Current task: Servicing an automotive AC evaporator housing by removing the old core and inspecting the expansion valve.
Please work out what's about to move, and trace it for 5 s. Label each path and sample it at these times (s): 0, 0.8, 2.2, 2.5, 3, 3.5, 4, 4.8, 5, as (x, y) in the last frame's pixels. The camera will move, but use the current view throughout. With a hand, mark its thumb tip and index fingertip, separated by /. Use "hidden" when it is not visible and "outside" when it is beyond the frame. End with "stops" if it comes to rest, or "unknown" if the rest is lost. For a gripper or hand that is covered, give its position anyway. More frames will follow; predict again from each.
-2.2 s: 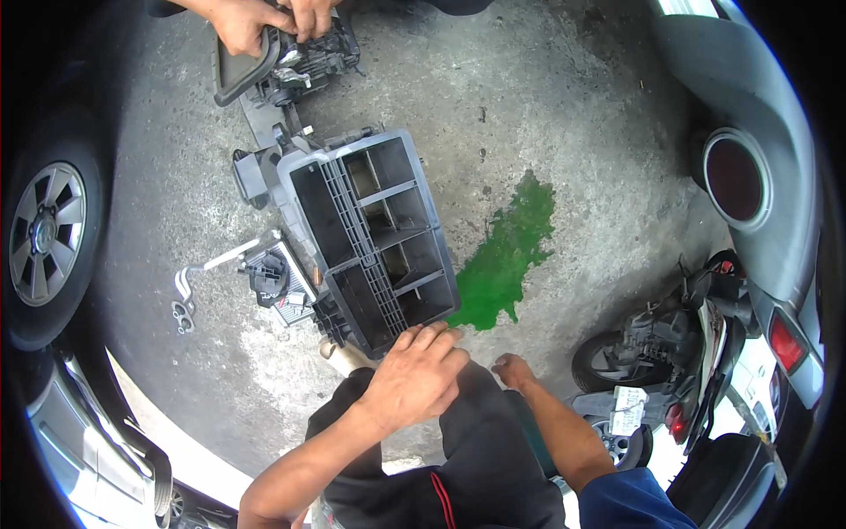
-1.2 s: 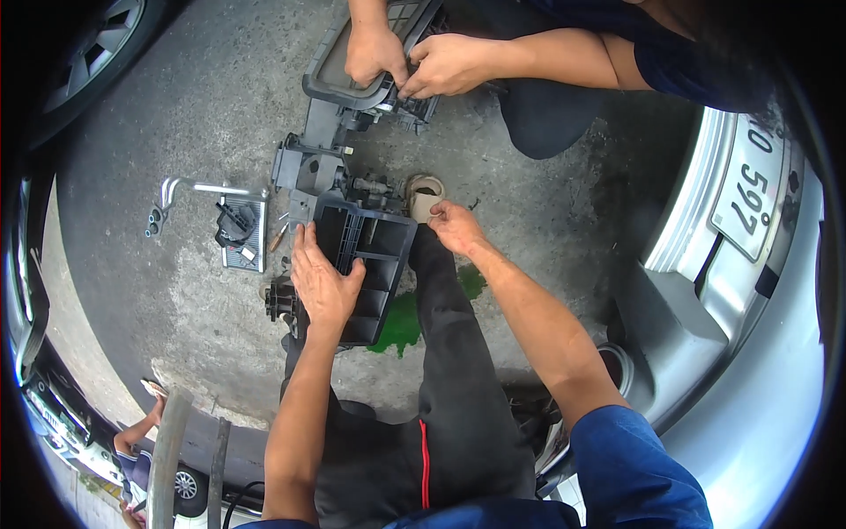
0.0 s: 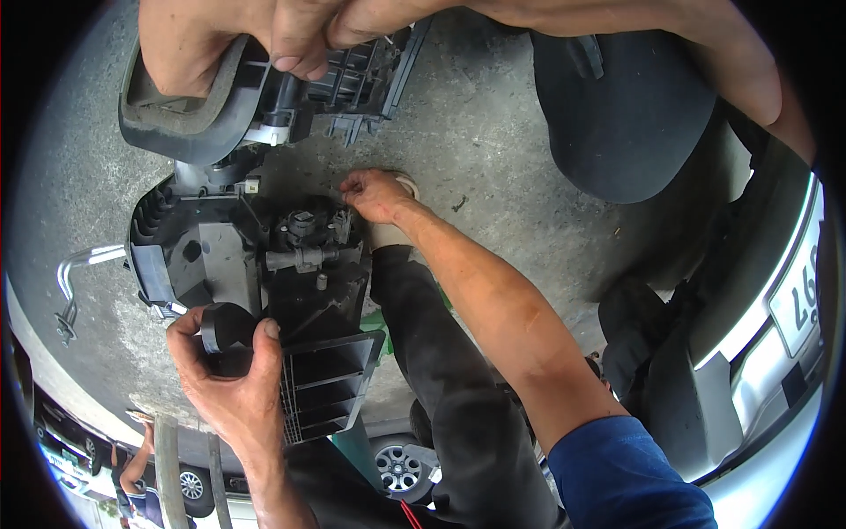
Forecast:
black plastic upper housing with vent compartments: (284, 317) (279, 314) (283, 318) (279, 323) (286, 309) (272, 317) (292, 299) (289, 304) (295, 295)
left hand: (263, 325)/(211, 311) (222, 303)/(213, 332) (240, 316)/(226, 344) (237, 315)/(221, 352) (250, 302)/(231, 339) (233, 312)/(219, 350) (251, 295)/(234, 335) (246, 309)/(227, 346) (254, 302)/(231, 337)
right hand: (341, 198)/(342, 189) (339, 198)/(338, 194) (281, 224)/(275, 215) (279, 229)/(278, 202) (278, 219)/(282, 205) (274, 233)/(276, 219) (298, 206)/(298, 194) (298, 215)/(292, 202) (291, 182)/(298, 165)

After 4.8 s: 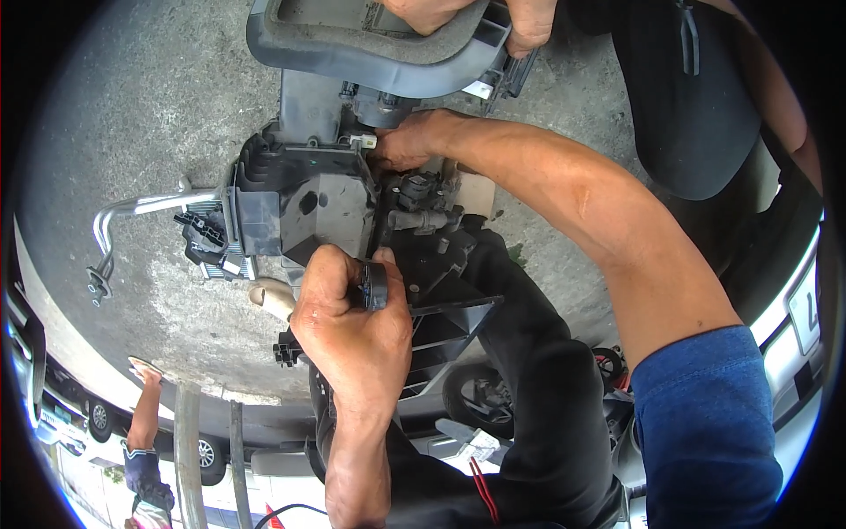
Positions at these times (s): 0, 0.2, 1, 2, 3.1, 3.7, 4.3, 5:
black plastic upper housing with vent compartments: (379, 262) (386, 258) (386, 292) (369, 329) (401, 354) (407, 364) (389, 329) (385, 318)
left hand: (382, 254)/(360, 293) (395, 247)/(369, 282) (393, 342)/(358, 324) (408, 352)/(382, 324) (351, 379)/(334, 370) (382, 378)/(388, 358) (409, 380)/(391, 344) (414, 374)/(389, 354)
right hand: (388, 175)/(379, 162) (389, 141)/(389, 126) (468, 293)/(466, 276) (412, 387)/(432, 350) (327, 390)/(379, 360) (328, 397)/(348, 386) (371, 284)/(365, 271) (342, 273)/(346, 263)

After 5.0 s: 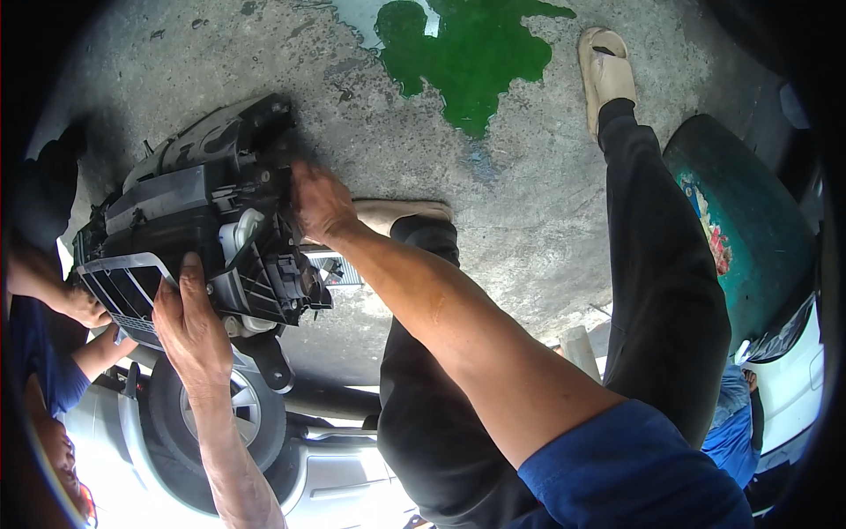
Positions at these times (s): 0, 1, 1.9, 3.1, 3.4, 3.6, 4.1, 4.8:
black plastic upper housing with vent compartments: (192, 245) (159, 278) (160, 261) (160, 79) (242, 15) outside hidden hidden
left hand: (183, 253)/(187, 272) (203, 261)/(206, 276) (133, 333)/(171, 312) (399, 396)/(395, 382) (347, 409)/(346, 388) (281, 421)/(265, 380) unknown
right hand: (295, 187)/(297, 175) (95, 249)/(124, 146) (123, 250)/(116, 237) unknown

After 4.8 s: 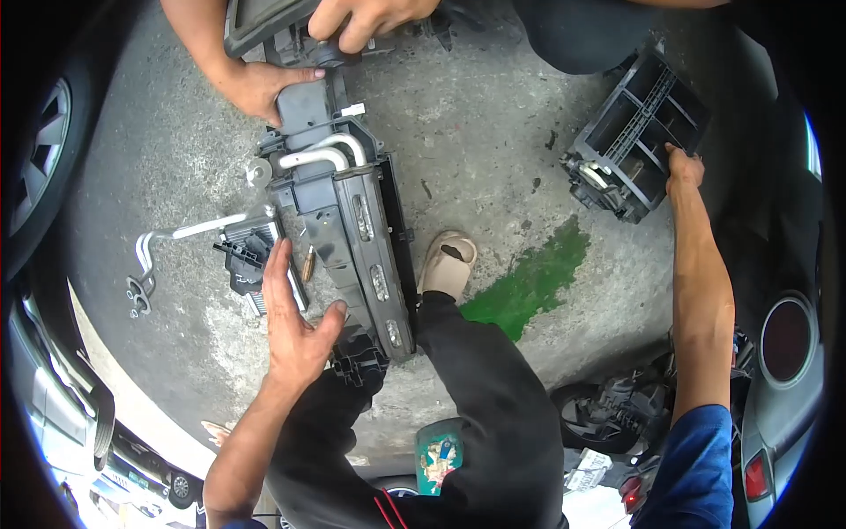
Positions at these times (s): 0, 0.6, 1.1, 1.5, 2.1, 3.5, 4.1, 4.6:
black plastic upper housing with vent compartments: (637, 136) (610, 128) (608, 143) stops
small white wire connector: (354, 110) (354, 110) (354, 110) hidden hidden (338, 113) (387, 140) hidden
left hand: (333, 306)/(284, 242) (304, 235)/(267, 186) (311, 266)/(305, 224) (344, 277)/(343, 233) (346, 273)/(349, 229) (348, 189)/(337, 147) (348, 183)/(341, 147) (320, 207)/(318, 179)
right hand: (667, 142)/(683, 149) (632, 125)/(655, 121) (423, 141)/(448, 100) (361, 133)/(371, 107) (324, 153)/(347, 135) (358, 118)/(353, 107) (405, 136)/(403, 111) (360, 103)/(334, 44)

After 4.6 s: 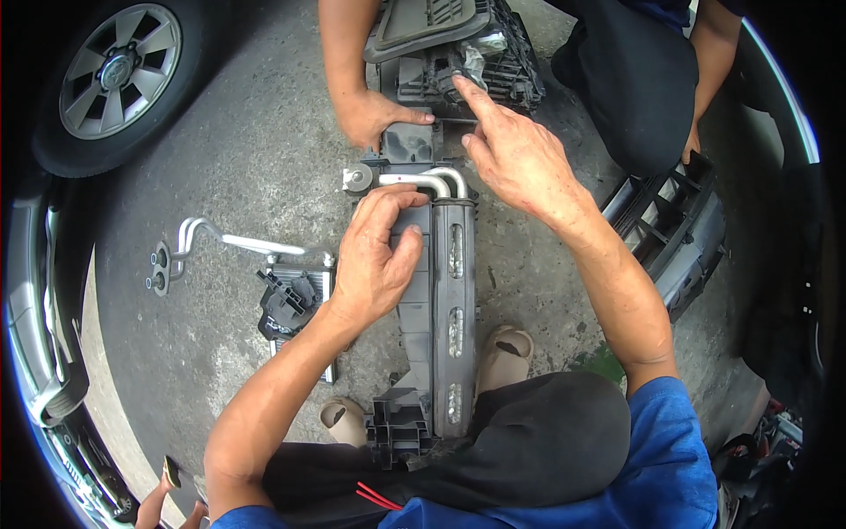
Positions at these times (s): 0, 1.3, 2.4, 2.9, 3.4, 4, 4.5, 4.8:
left hand: (411, 230)/(417, 202) (377, 168)/(355, 142) (401, 211)/(413, 170) (436, 312)/(462, 279) (449, 305)/(466, 285) (434, 307)/(455, 292) (431, 302)/(439, 290) (433, 303)/(443, 287)
right hand: (474, 141)/(463, 83) (481, 158)/(475, 146) (501, 208)/(500, 183) (442, 186)/(466, 165) (454, 183)/(463, 165) (443, 199)/(468, 162) (445, 248)/(484, 257) (460, 252)/(500, 254)

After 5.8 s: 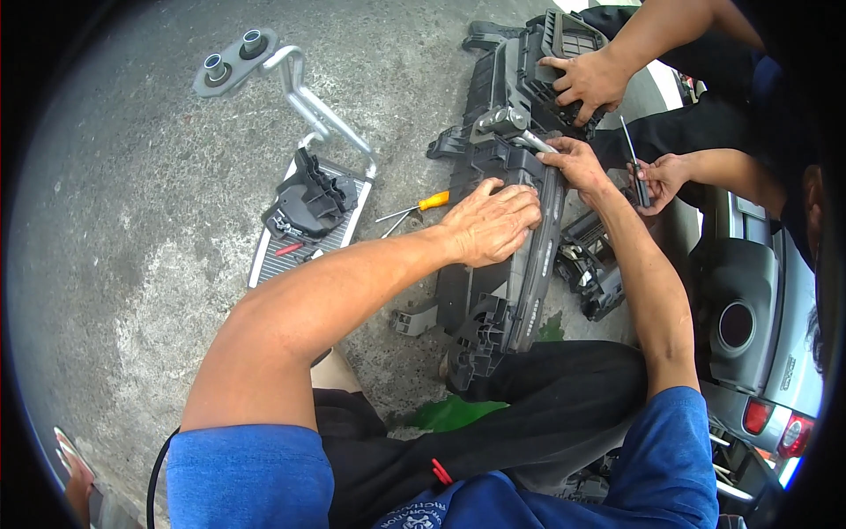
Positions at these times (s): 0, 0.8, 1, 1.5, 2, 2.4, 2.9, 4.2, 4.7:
evaporator core with pipes and expansion valve: (539, 258) (539, 258) (542, 246) (537, 253) (543, 242) (540, 251) (548, 247) (577, 260) (652, 254)
left hand: (525, 231)/(530, 223) (524, 239)/(533, 233) (539, 325)/(543, 310) (538, 318)/(522, 297) (554, 318)/(541, 298) (549, 322)/(537, 306) (561, 321)/(549, 300) (515, 285)/(530, 281) (548, 239)/(554, 223)
right hand: (538, 156)/(543, 149) (538, 155)/(539, 143) (535, 150)/(535, 145) (528, 144)/(528, 141) (563, 177)/(565, 184) (531, 213)/(540, 215) (547, 204)/(557, 207) (598, 227)/(599, 231) (730, 245)/(715, 223)

